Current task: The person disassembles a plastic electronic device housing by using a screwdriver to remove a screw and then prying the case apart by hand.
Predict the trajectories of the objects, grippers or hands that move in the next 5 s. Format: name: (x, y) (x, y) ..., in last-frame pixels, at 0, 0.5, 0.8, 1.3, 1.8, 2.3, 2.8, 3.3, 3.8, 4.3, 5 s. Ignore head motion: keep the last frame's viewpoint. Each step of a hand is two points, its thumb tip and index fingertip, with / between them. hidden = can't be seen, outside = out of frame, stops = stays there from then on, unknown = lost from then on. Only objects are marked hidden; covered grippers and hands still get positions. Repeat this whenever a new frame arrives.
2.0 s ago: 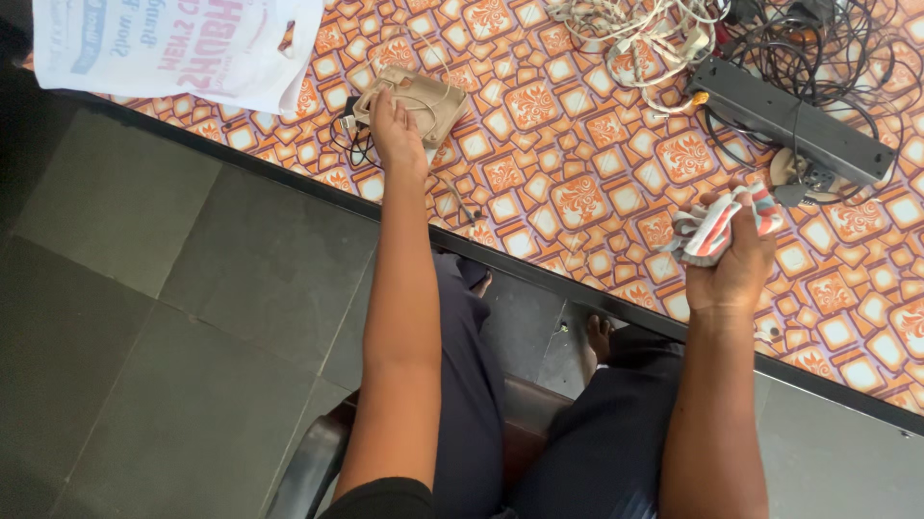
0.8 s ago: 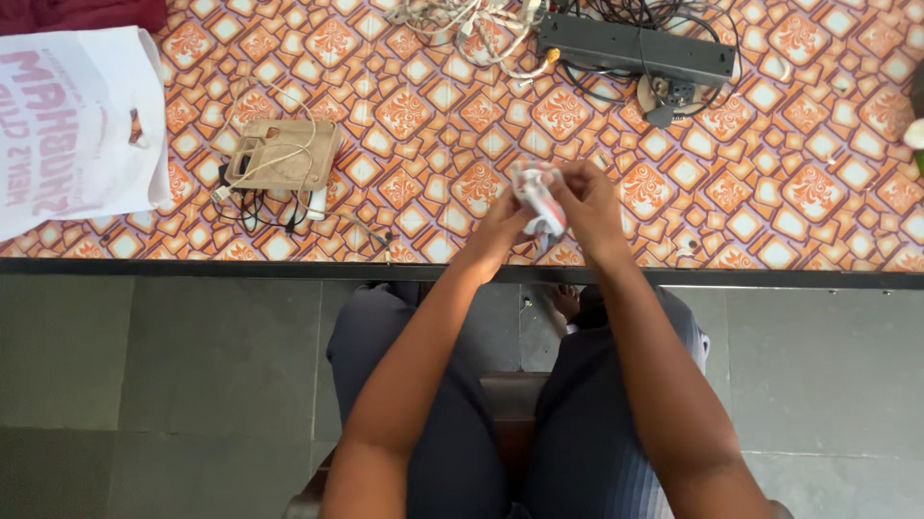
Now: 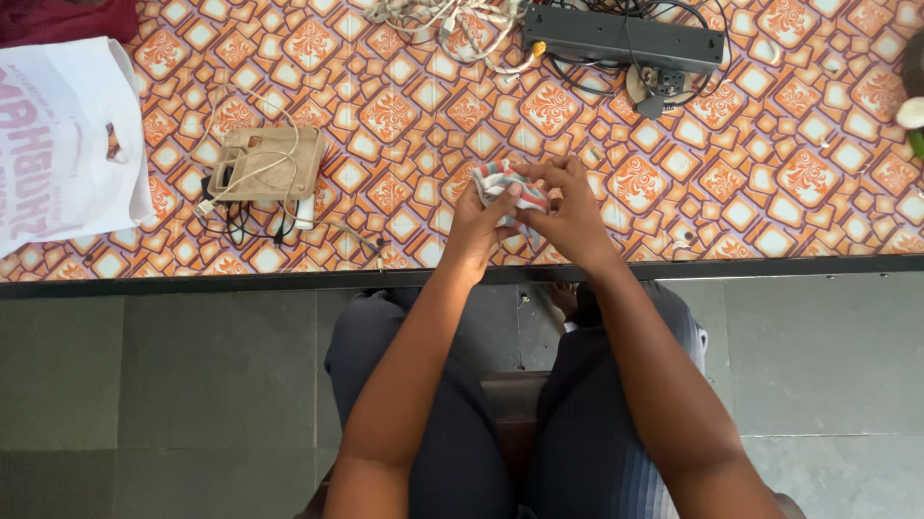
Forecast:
red and white striped cloth: (511, 193) (487, 173) (485, 172) (504, 195) (517, 199) (508, 208) (508, 208) (508, 208) (508, 208) (626, 148) (744, 175)
black power strip with cord: (624, 37) (624, 37) (624, 37) (629, 41) (702, 20) (625, 57) (744, 78) (469, 157) (367, 143) (457, 132) (528, 176)
left hand: (515, 184)/(512, 171) (498, 171)/(480, 154) (507, 183)/(487, 151) (512, 214)/(486, 162) (516, 223)/(492, 179) (500, 187)/(461, 134) (422, 162)/(422, 157) (423, 166)/(452, 149) (320, 180)/(375, 142) (452, 182)/(420, 146) (518, 223)/(517, 172)
right hand: (507, 212)/(508, 160) (553, 163)/(551, 140) (591, 79)/(597, 22) (611, 80)/(617, 34) (687, 56)/(720, 21) (654, 110)/(678, 59) (755, 88)/(779, 69) (466, 222)/(441, 221) (527, 221)/(514, 175) (630, 163)/(626, 148) (610, 210)/(591, 147)

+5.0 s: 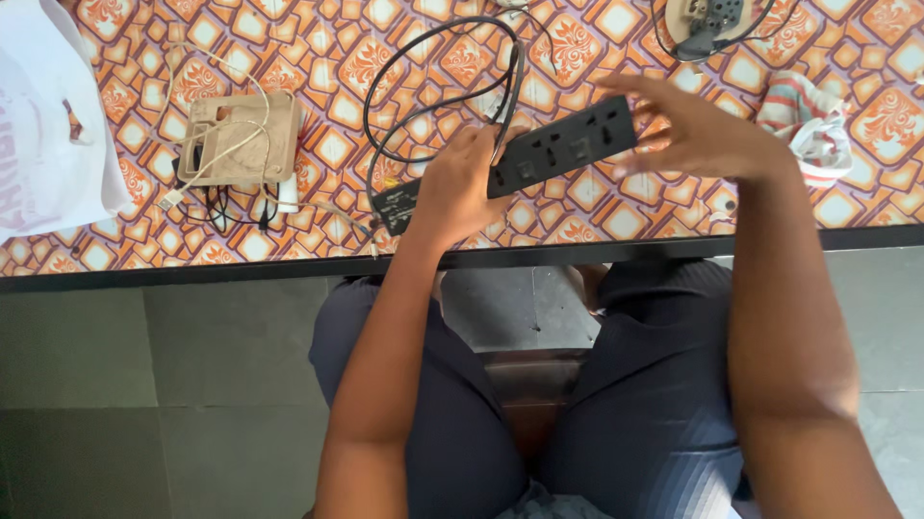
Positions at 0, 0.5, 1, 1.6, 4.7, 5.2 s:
black power strip with cord: (505, 164) (500, 109) (537, 107) (507, 180) (464, 165) (464, 165)
left hand: (512, 193)/(507, 133) (470, 120)/(480, 101) (477, 131)/(476, 116) (472, 237)/(448, 172) (480, 152)/(457, 123) (429, 128)/(410, 101)
right hand: (624, 175)/(604, 91) (491, 178)/(522, 62) (518, 137)/(546, 49) (487, 175)/(516, 152) outside outside

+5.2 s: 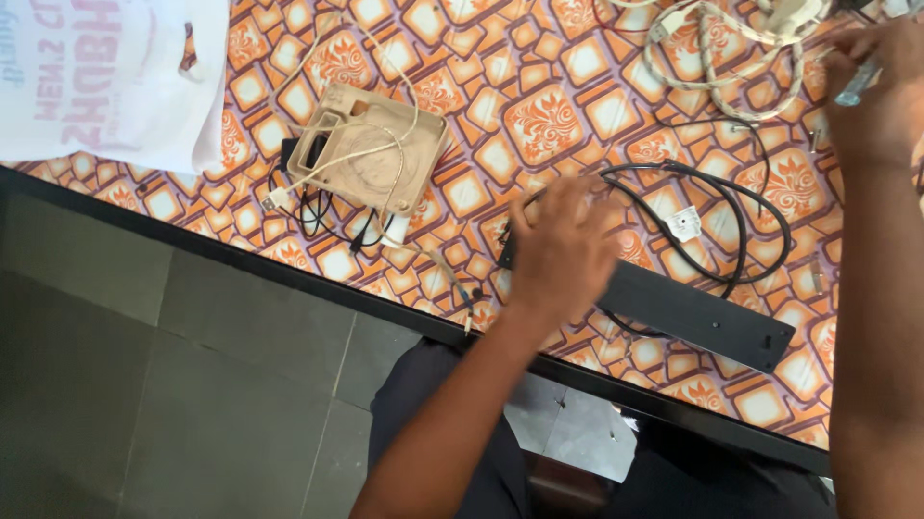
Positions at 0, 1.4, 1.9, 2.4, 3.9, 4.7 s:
black power strip with cord: (647, 298) (647, 298) (647, 298) (647, 298) (639, 312) (631, 269)
beige plastic device housing: (368, 148) (388, 108) (390, 122) (417, 141) (395, 163) (395, 163)
clear blue screwdriver: (861, 79) (896, 67) (880, 77) (898, 83) (841, 331) (844, 345)
left hand: (614, 240)/(609, 204) (323, 190)/(328, 158) (354, 179)/(354, 156) (440, 199)/(431, 180) (635, 283)/(648, 248) (653, 307)/(673, 246)
right hand: (844, 67)/(853, 65) (879, 89)/(881, 69) (873, 86)/(870, 80) (892, 98)/(886, 76) (809, 303)/(822, 286) (808, 321)/(823, 316)

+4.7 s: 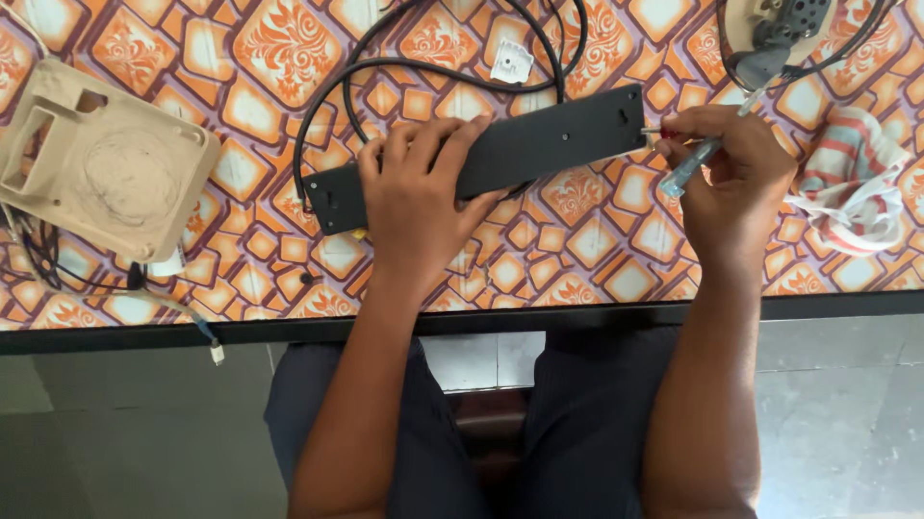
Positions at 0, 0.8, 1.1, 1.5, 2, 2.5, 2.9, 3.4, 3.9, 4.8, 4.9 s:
black power strip with cord: (476, 159) (515, 131) (487, 75) (499, 173) (358, 207) stops
beige plastic device housing: (104, 161) (104, 161) (104, 161) (104, 161) (101, 151) (92, 141) (479, 122) (469, 115) (464, 119) (479, 134) (461, 129)
clear blue screwdriver: (703, 151) (760, 108) (756, 104) (766, 108) (769, 90) (772, 94) (662, 134) (609, 163) (591, 162) (662, 135) (652, 134)
small red knob with metal pin: (658, 131) (729, 67) (723, 65) (741, 60) (744, 44) (744, 47) (612, 109) (552, 158) (543, 165) (563, 180) (544, 178)
left hand: (501, 196)/(483, 121) (505, 178)/(478, 102) (443, 142)/(451, 105) (512, 208)/(513, 131) (228, 178)/(180, 159) (9, 237)/(7, 176) (380, 134)/(409, 106) (376, 135)/(406, 113) (377, 135)/(406, 118) (410, 135)/(392, 99) (427, 145)/(357, 95)
right hand: (663, 139)/(674, 128) (729, 73)/(745, 66) (723, 71)/(742, 60) (737, 78)/(751, 68) (752, 55)/(760, 38) (750, 60)/(758, 45) (613, 109)/(640, 96) (562, 162)/(566, 149) (551, 171)/(550, 151) (625, 134)/(642, 133) (613, 133)/(634, 132)

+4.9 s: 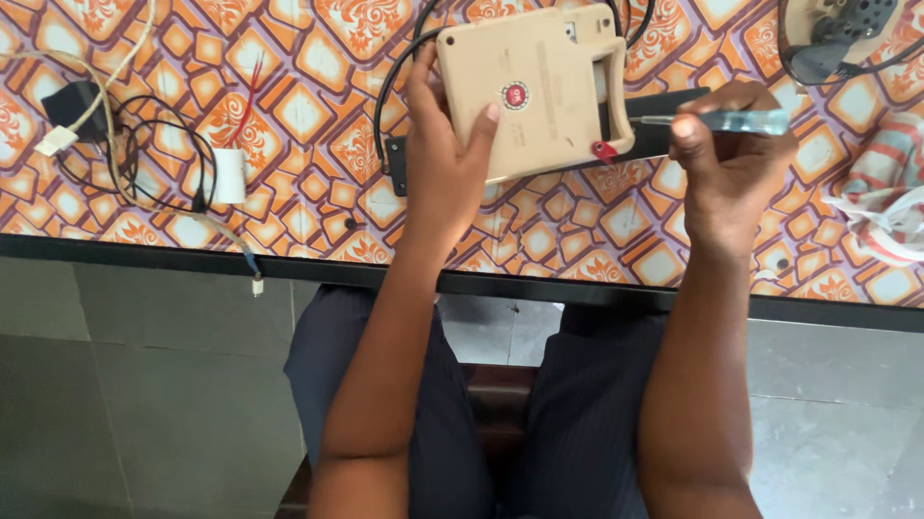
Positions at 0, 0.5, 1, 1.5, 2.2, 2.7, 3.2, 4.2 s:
beige plastic device housing: (531, 91) (535, 65) (546, 114) stops
clear blue screwdriver: (718, 123) (702, 121) (724, 134) (673, 152) (642, 175) (583, 150) (579, 155) (658, 152)
small red knob with metal pin: (603, 150) (614, 79) (591, 160) (583, 163) stops
left hand: (492, 107)/(433, 49) (579, 151)/(581, 95) (573, 182)/(559, 155) (592, 206)/(599, 136) (594, 198)/(597, 138) (598, 193)/(601, 140) (593, 187)/(587, 136) (602, 196)/(606, 134)
right hand: (679, 116)/(698, 120) (695, 123)/(695, 120) (745, 141)/(713, 136) (671, 161)/(660, 148) (572, 173)/(628, 177) (627, 168)/(640, 96) (577, 168)/(586, 130) (631, 151)/(690, 141)

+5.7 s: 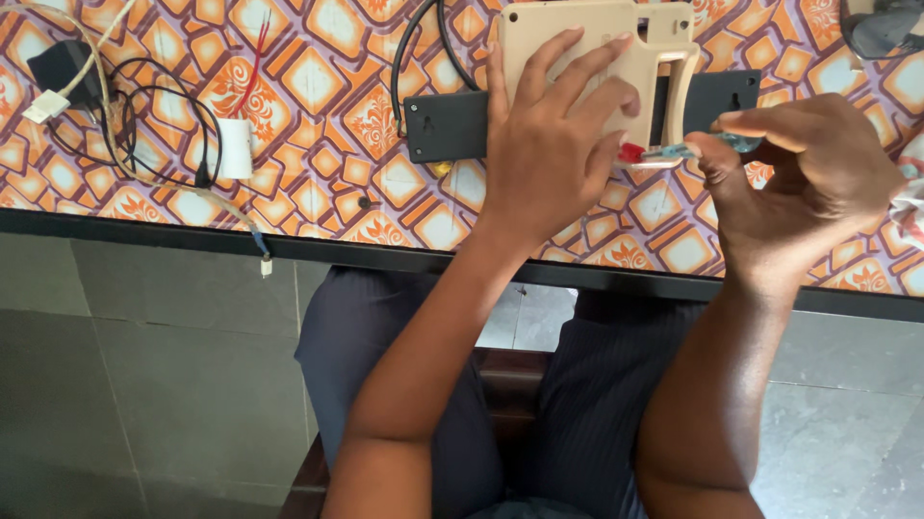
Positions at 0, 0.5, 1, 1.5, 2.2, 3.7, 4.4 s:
clear blue screwdriver: (705, 147) (703, 144) (702, 134) (696, 148) (764, 146) (718, 153) (722, 150)
left hand: (610, 134)/(621, 118) (630, 158)/(615, 134) (621, 151)/(633, 134) (632, 168)/(634, 118) stops
right hand: (693, 138)/(747, 115) (688, 158)/(744, 124) (702, 138)/(739, 106) (665, 148)/(724, 127) (780, 166)/(824, 155) (733, 165)/(765, 135) (747, 170)/(770, 150)

